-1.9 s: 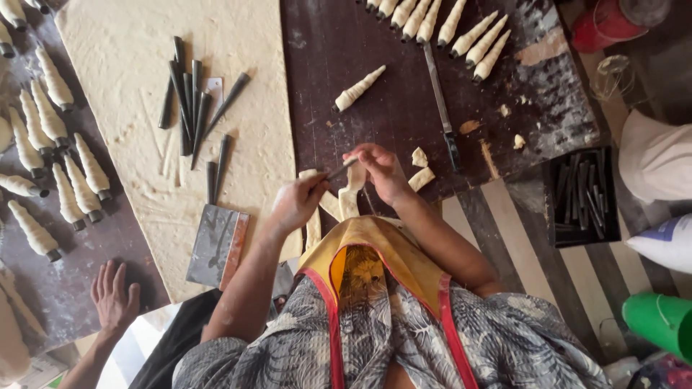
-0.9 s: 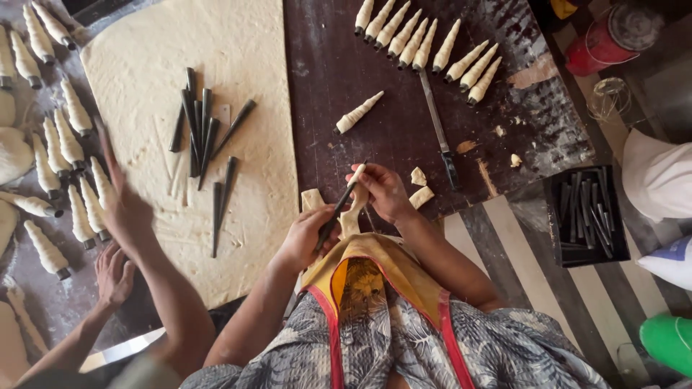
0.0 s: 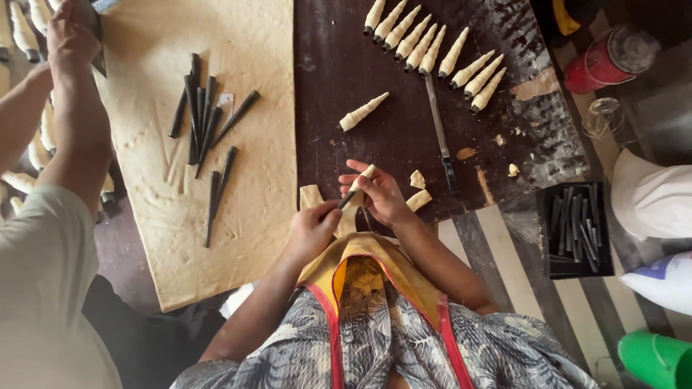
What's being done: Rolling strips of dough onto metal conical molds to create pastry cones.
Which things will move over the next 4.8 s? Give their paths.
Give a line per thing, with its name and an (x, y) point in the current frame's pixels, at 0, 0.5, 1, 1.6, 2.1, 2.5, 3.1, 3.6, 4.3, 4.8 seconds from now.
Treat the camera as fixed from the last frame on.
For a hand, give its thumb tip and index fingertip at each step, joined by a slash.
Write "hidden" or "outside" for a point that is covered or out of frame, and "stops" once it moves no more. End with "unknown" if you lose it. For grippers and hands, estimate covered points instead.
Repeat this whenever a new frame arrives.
dark metal cone mold: (353, 192) (340, 194) (336, 193) (354, 169) (360, 168) (360, 170) (354, 170) (358, 164) stops
strip of pale dough: (349, 214) (348, 210) (350, 207) (346, 203) (344, 206) (345, 203) (344, 199) stops
left hand: (338, 213)/(340, 203) (336, 207)/(337, 204) (330, 197)/(333, 198) (329, 188)/(332, 185) (328, 188)/(326, 189) (328, 187)/(329, 190) (331, 194)/(327, 188) (335, 192)/(330, 190) (326, 187)/(328, 189) (329, 187)/(332, 187)
right hand: (363, 177)/(350, 162) (362, 175)/(352, 156) (359, 174)/(351, 165) (364, 173)/(360, 157) (356, 179)/(348, 166) (356, 181)/(349, 168) (350, 186)/(341, 171) stops

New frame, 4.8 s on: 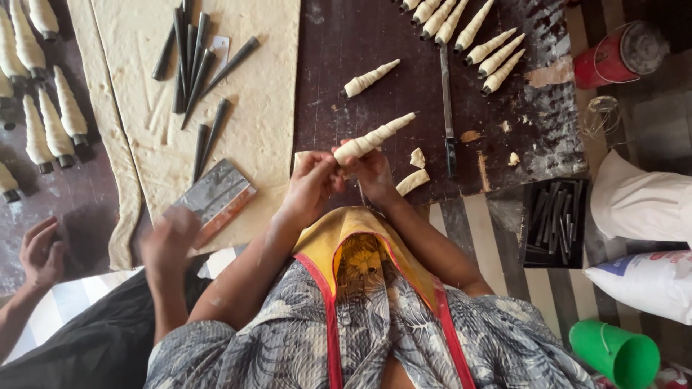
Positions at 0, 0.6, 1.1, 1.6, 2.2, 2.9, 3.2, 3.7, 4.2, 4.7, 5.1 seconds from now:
dark metal cone mold: (373, 139) (352, 152) (336, 126) (365, 126) (409, 95) (396, 90) stops
dark metal cone mold: (231, 64) (231, 64) (231, 64) (231, 64) (231, 64) (236, 94) (245, 89) (241, 95) (258, 150) (256, 162) (304, 141)
strip of pale dough: (342, 170) (301, 165) (312, 177) (299, 167) (341, 189) (323, 186) (320, 178) (322, 150) (321, 148) (328, 132) (324, 134)
left hand: (328, 159)/(330, 159) (340, 178)/(332, 151) (319, 148)/(312, 132) (357, 150)/(347, 126) (384, 117)/(387, 97) (262, 83)/(250, 52) (263, 81)/(264, 66) (256, 130)/(246, 124) (288, 169)/(283, 162) (288, 178)/(282, 173) (318, 164)/(308, 157)
right hand: (350, 160)/(340, 144) (328, 187)/(323, 175) (326, 180)/(324, 154) (349, 154)/(344, 150) (375, 175)/(380, 165) (348, 177)/(352, 171) (350, 147)/(339, 147) (340, 107)/(327, 98) (333, 144)/(334, 136) (326, 201)/(321, 194) (339, 156)/(329, 159)

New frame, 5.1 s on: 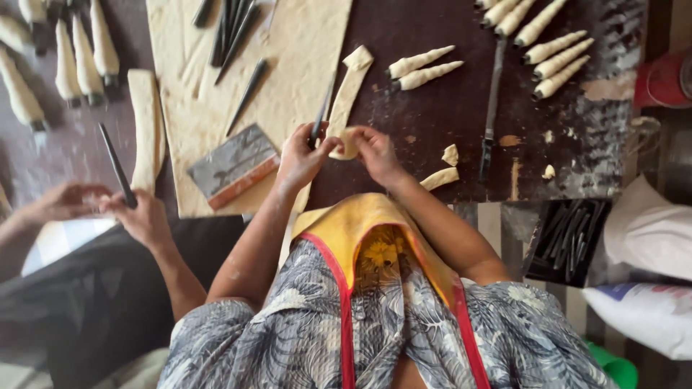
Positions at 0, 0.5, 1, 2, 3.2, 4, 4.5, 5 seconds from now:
dark metal cone mold: (322, 111) (378, 122) (397, 132) (406, 138) (426, 165) (459, 159) (450, 154) (450, 151)
left hand: (331, 138)/(323, 129) (343, 142)/(334, 142) (341, 146)/(342, 131) (337, 145)/(334, 138) (333, 158)/(342, 154) (344, 159)/(347, 144) (337, 158)/(341, 143) (335, 152)/(338, 142)
right hand: (355, 134)/(344, 134) (342, 145)/(334, 147) (380, 122)/(374, 119) (383, 131)/(380, 123) (383, 130)/(381, 113) (382, 137)/(373, 124) (382, 137)/(374, 126) (378, 147)/(368, 133)

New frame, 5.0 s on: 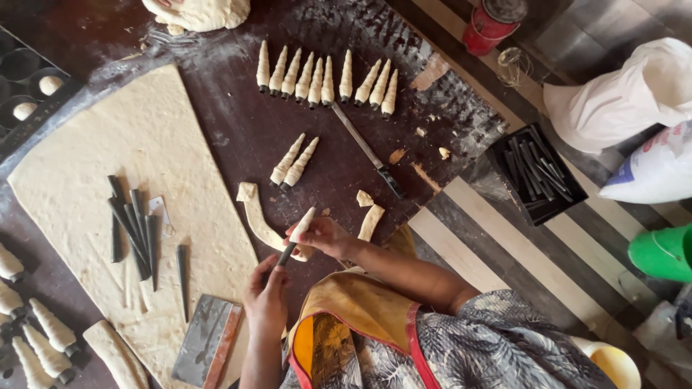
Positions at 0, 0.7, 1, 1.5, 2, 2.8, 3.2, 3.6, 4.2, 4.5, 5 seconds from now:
dark metal cone mold: (293, 241) (295, 238) (290, 233) (273, 239) (269, 244) (274, 241) (279, 241) (274, 243) (273, 237) (267, 240) (271, 248)
strip of pale dough: (262, 228) (257, 221) (248, 222) (217, 237) (211, 248) (216, 242) (222, 236) (215, 245) (217, 249) (215, 255) (240, 247)
left hand: (276, 266)/(275, 256) (269, 263)/(278, 259) (270, 261)/(271, 256) (268, 254)/(270, 253) (271, 252)/(273, 250) (278, 252)/(274, 248) (274, 247)/(279, 247) (277, 248)/(275, 242) (277, 244)/(281, 245) (278, 245)/(277, 246) (286, 248)/(267, 242)
right hand: (301, 238)/(288, 233) (302, 241)/(291, 232) (296, 241)/(285, 234) (299, 239)/(289, 228) (299, 242)/(287, 228) (299, 239)/(287, 225) (300, 243)/(289, 228) (295, 243)/(284, 226) (296, 244)/(283, 230) (294, 247)/(282, 232) (299, 252)/(289, 238)

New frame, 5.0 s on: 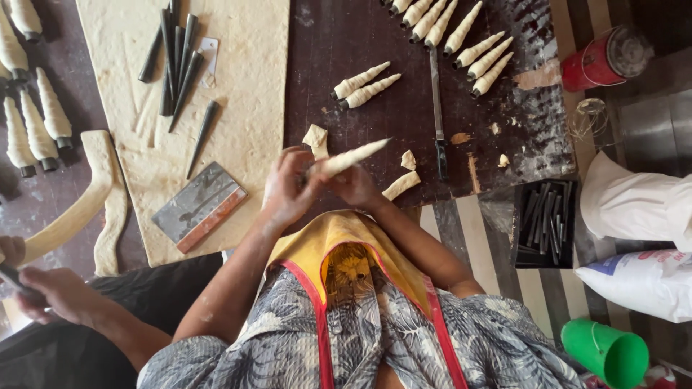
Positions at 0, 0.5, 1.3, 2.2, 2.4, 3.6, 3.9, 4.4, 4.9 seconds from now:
dark metal cone mold: (346, 161) (318, 133) (372, 102) (353, 95) stops
dark metal cone mold: (201, 137) (201, 137) (201, 137) (200, 140) (191, 122) (315, 169) (307, 170) (307, 182) (311, 173)
strip of pale dough: (318, 144) (332, 161) (332, 161) (306, 160) (302, 158) (327, 166) (328, 171) (330, 170) (321, 172)
left hand: (321, 173)/(306, 157) (307, 162)/(302, 156) (341, 137)/(337, 116) (220, 134)/(206, 113) (212, 120)/(197, 105) (300, 184)/(300, 172) (294, 182)/(298, 168) (296, 189)/(307, 189) (299, 193)/(300, 179)
right hand: (321, 184)/(319, 166) (319, 193)/(314, 191) (342, 172)/(347, 152) (341, 162)/(336, 143) (341, 150)/(335, 132) (338, 155)/(331, 145) (339, 155)/(329, 151) (335, 151)/(331, 137) (335, 148)/(324, 141)

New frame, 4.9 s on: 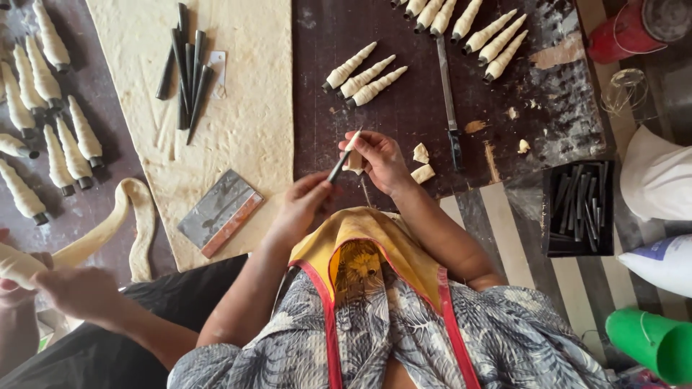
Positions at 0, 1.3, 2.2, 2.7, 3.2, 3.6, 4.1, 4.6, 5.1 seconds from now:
dark metal cone mold: (341, 163) (344, 158) (349, 149) (355, 147) (356, 148) (359, 151) (364, 151) stops
strip of pale dough: (354, 158) (359, 151) (362, 145) (366, 144) stops
left hand: (327, 187)/(328, 173) (318, 168)/(333, 167) (307, 164)/(311, 158) (308, 160)/(314, 159) (314, 161)/(314, 163) (313, 165)/(322, 167) (318, 166)/(323, 166) (320, 164)/(323, 165) (325, 164)/(325, 165)
right hand: (359, 140)/(349, 135) (364, 141)/(354, 130) (363, 149)/(357, 133) (362, 152)/(359, 137) (355, 158)/(349, 141) (356, 160)/(349, 143) (351, 162)/(346, 147) stops

